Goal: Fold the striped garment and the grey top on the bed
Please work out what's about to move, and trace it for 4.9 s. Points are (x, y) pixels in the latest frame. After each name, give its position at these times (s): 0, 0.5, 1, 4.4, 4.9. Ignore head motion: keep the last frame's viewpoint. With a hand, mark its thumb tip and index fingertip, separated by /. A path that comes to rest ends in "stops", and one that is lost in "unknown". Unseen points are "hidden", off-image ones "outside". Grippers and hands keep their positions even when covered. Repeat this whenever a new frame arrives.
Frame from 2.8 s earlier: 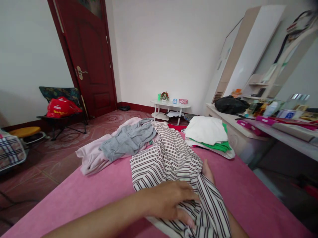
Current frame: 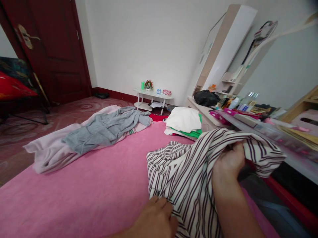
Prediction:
black-and-white striped T-shirt: (196, 175) (189, 178) (145, 160) (135, 189) (134, 179)
left hand: (175, 231)/(168, 229) (161, 197)/(157, 188) (107, 113)/(103, 116) (136, 171)/(142, 159) (133, 150)/(137, 143)

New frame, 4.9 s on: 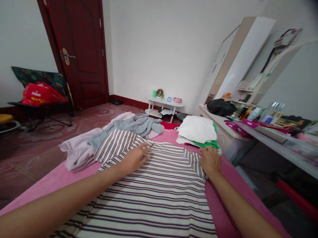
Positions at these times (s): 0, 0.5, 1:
black-and-white striped T-shirt: (152, 187) (150, 186) (155, 178)
left hand: (148, 157)/(152, 150) (139, 134)/(139, 134) (138, 115)/(137, 115)
right hand: (203, 155)/(199, 151) (185, 148)/(185, 150) (192, 134)/(193, 132)

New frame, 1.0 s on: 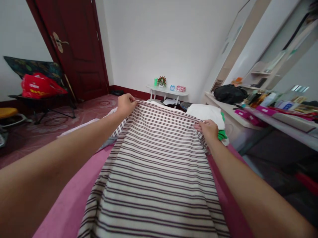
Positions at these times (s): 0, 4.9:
black-and-white striped T-shirt: (158, 169) (146, 169)
left hand: (138, 104)/(136, 104) (126, 111)/(120, 111)
right hand: (198, 124)/(199, 122) (170, 144)/(172, 137)

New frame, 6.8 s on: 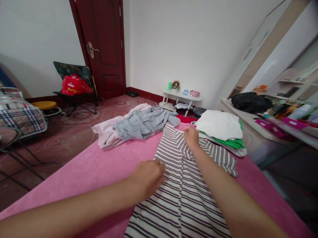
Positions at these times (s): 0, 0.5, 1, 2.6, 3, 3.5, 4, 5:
black-and-white striped T-shirt: (181, 182) (177, 175) (171, 171) (174, 173) (175, 167) (175, 164) (170, 164) (167, 162)
left hand: (162, 182)/(163, 178) (161, 176)/(165, 167) (159, 146)/(163, 141) outside (170, 148)/(168, 139) (170, 149)/(168, 140) (164, 141)/(165, 139) (162, 121)/(163, 118)
right hand: (185, 133)/(184, 130) (169, 134)/(168, 133) (173, 107)/(172, 103) (220, 235)/(209, 218) (208, 144)/(209, 141) (200, 135)/(198, 136) (177, 133)/(181, 131) (175, 134)/(173, 129)

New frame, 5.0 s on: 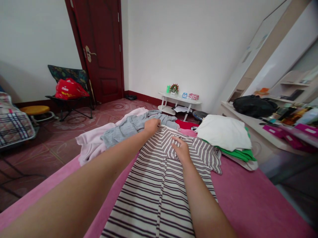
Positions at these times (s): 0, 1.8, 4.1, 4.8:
black-and-white striped T-shirt: (164, 178) (169, 190) (155, 191) (160, 177)
left hand: (158, 128)/(159, 125) (170, 149)/(167, 138) (159, 139)/(166, 135) (169, 152)/(171, 158)
right hand: (173, 144)/(172, 137) (196, 135)/(196, 133) unknown

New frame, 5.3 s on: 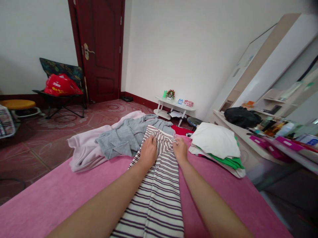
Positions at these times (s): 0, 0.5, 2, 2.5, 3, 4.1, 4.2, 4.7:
black-and-white striped T-shirt: (157, 182) (158, 183) (140, 226) (145, 216) outside (159, 203) stops
left hand: (154, 146)/(159, 139) (153, 147)/(157, 137) outside outside outside (162, 215)/(167, 200) (161, 212)/(165, 194) (155, 209)/(159, 186)

